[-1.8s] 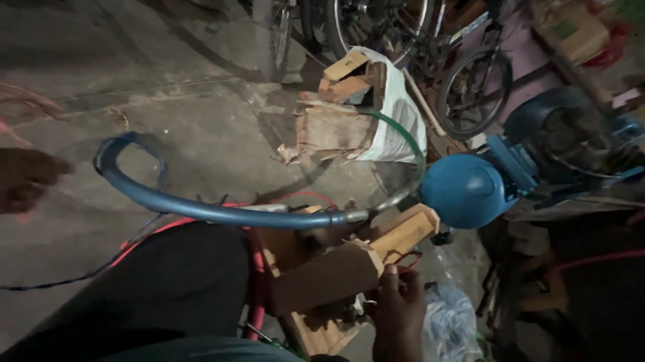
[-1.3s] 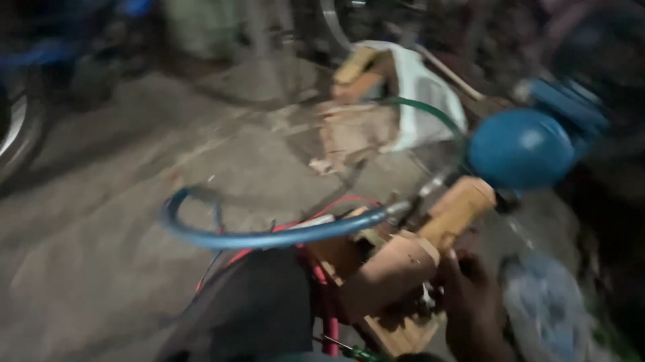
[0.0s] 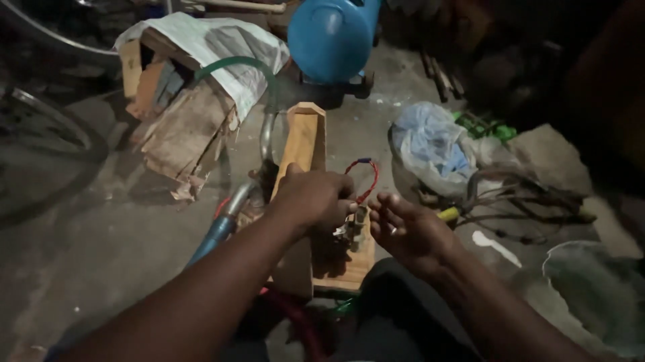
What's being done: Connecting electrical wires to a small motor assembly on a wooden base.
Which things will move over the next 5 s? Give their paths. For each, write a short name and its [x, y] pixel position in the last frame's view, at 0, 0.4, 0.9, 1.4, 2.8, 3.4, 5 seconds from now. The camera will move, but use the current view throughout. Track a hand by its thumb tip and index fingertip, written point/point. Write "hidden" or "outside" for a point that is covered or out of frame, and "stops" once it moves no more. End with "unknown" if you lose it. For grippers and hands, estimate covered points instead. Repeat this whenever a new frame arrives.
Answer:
red twisted wire: [373, 169] [376, 185] [367, 170] [346, 177] [358, 173] stops
blue hose: [210, 241] [210, 241] [210, 241] [210, 241] [210, 241] outside outside
left hand: [350, 213]/[346, 201] [353, 219]/[344, 208] [338, 204]/[339, 193] [312, 181]/[296, 158] outside outside unknown
right hand: [394, 195]/[380, 197] [355, 216]/[358, 206] [351, 193]/[349, 193] [353, 179]/[363, 165] [259, 263]/[233, 204] [174, 274]/[153, 204] outside

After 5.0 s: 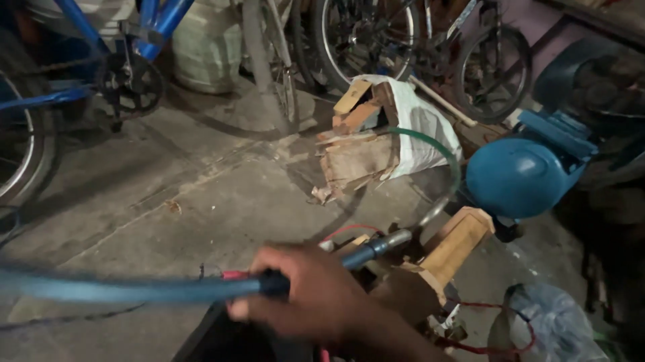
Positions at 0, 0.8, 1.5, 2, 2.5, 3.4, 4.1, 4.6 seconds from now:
blue hose: [141, 292] [265, 273] stops
red hose: [324, 354] [324, 354] [332, 310] [472, 324] [459, 336] [448, 337] [438, 346] outside
blue twisted wire: hidden hidden [240, 257] [435, 355] [407, 322] [460, 310] [468, 317] [459, 333]
right hand: [236, 317]/[257, 291] [364, 356]/[364, 335] outside [452, 323]/[435, 311] [438, 329]/[424, 314] [423, 330]/[416, 320] [412, 342]/[404, 311] [427, 330]/[418, 310]

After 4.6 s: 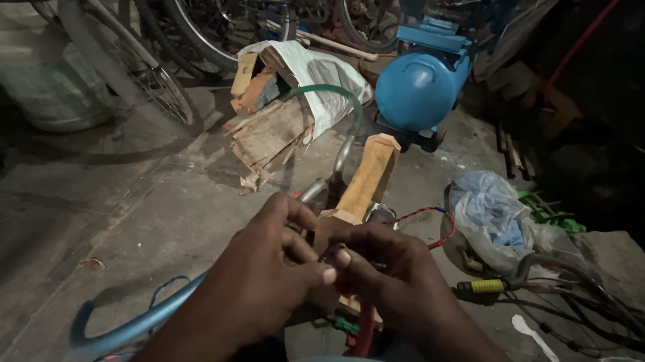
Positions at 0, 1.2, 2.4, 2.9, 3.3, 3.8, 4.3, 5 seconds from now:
red twisted wire: [447, 214] [447, 214] [447, 214] [447, 214] [447, 214] [447, 214] [491, 239] [476, 275]
red hose: [365, 322] [346, 325] [116, 273] [280, 287] [355, 293] stops
blue twisted wire: [331, 251] [94, 360] outside outside outside hidden hidden hidden
left hand: [327, 272]/[315, 238] [306, 288]/[301, 250] [110, 360]/outside outside [184, 307]/[186, 301] [353, 249]/[346, 242] [444, 259]/[434, 250] [447, 270]/[439, 278]
right hand: [341, 257]/[331, 243] [337, 283]/[335, 279] unknown

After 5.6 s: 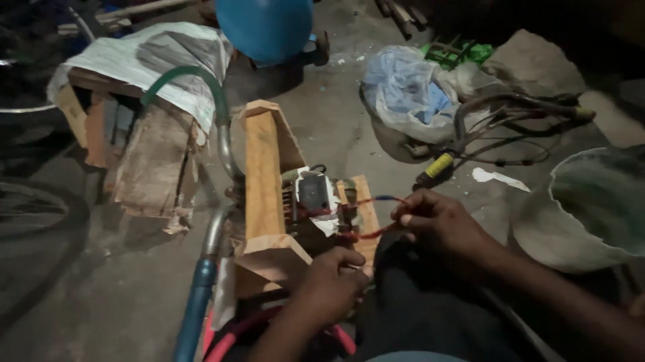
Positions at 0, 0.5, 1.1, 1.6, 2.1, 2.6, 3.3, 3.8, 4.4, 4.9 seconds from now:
red twisted wire: [399, 203] [381, 253] [356, 287] [361, 290] [341, 271] [343, 264] [341, 256] [343, 256] [346, 258] [339, 259]
left hand: [369, 274]/[362, 265] [396, 298]/[387, 301] [356, 255]/[352, 254] [348, 251]/[353, 265] [338, 265]/[349, 269] [348, 267]/[352, 275] [345, 269]/[348, 271] [346, 268]/[353, 272] [349, 264]/[356, 270] [346, 271]/[349, 270]
right hand: [409, 218]/[405, 212] [427, 287]/[406, 268] [386, 335]/[371, 322] [359, 246]/[348, 236] [348, 247]/[338, 234] [350, 250]/[348, 233] [352, 246]/[361, 232] [355, 248]/[368, 230] [355, 245]/[370, 229] [349, 234]/[357, 222]

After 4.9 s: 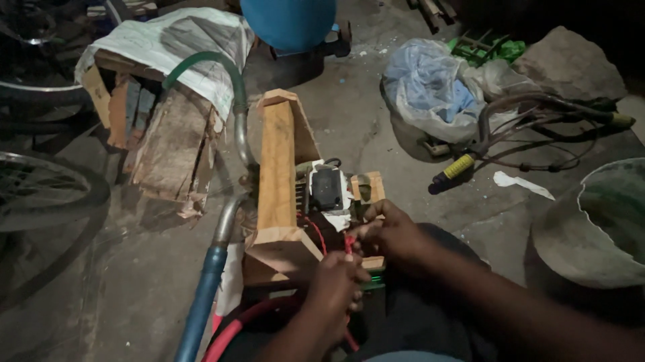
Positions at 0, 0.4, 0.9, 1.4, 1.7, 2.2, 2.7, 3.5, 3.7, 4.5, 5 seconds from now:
left hand: [356, 264]/[359, 263] [357, 257]/[355, 264] [354, 256]/[354, 262] [358, 266]/[354, 271] [364, 263]/[356, 269] [358, 260]/[354, 274] [360, 259]/[363, 267] [355, 277]/[359, 272] [354, 276]/[358, 274] [360, 256]/[370, 261] [341, 256]/[355, 259]
right hand: [361, 227]/[370, 215] [358, 237]/[368, 221] [350, 237]/[366, 221] [354, 252]/[368, 235] [361, 241]/[366, 224] [355, 249]/[362, 253] [358, 244]/[362, 249] [371, 282]/[368, 268] [372, 288]/[371, 275] [372, 239]/[362, 231] [347, 252]/[344, 252]

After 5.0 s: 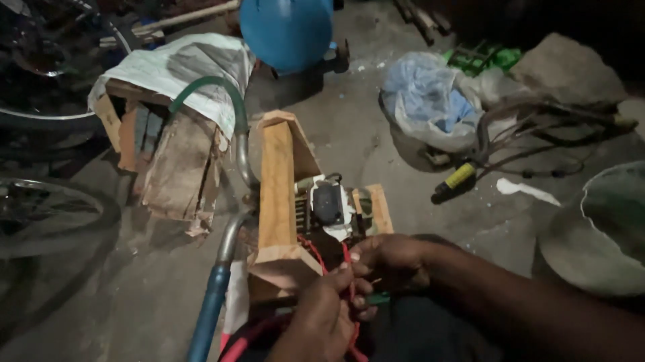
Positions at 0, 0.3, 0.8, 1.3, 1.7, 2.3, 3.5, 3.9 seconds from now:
red twisted wire: [350, 274] [347, 257] [317, 257] [356, 273] [346, 274] [357, 257] [358, 270] [350, 248]
left hand: [344, 268]/[359, 271] [355, 270]/[359, 279] [340, 269]/[357, 264] [351, 266]/[365, 272] [339, 265]/[353, 271] [355, 273]/[363, 282] [356, 285]/[363, 287] [347, 261]/[357, 257]
right hand: [351, 264]/[348, 265] [365, 251]/[364, 257] [358, 292]/[354, 278] [354, 257]/[334, 246] [348, 272]/[333, 254] [365, 261]/[366, 236] [386, 309]/[389, 295] [396, 298]/[399, 315]

